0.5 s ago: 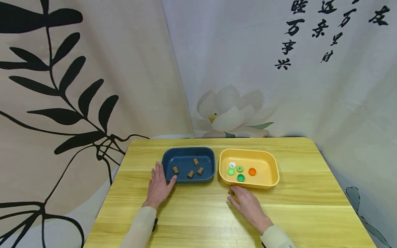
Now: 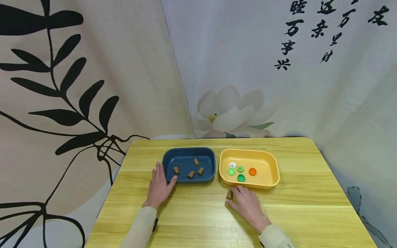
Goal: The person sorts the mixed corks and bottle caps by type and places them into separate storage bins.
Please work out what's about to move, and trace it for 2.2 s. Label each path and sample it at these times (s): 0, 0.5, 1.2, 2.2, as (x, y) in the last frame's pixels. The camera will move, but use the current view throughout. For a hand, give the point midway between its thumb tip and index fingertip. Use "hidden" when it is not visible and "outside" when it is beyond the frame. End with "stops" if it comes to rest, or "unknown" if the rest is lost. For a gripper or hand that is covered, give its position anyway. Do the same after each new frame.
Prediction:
brown cork: (230, 196) (227, 197) (218, 196) (204, 174)
right hand: (224, 196) (224, 198) (214, 195) (200, 174)

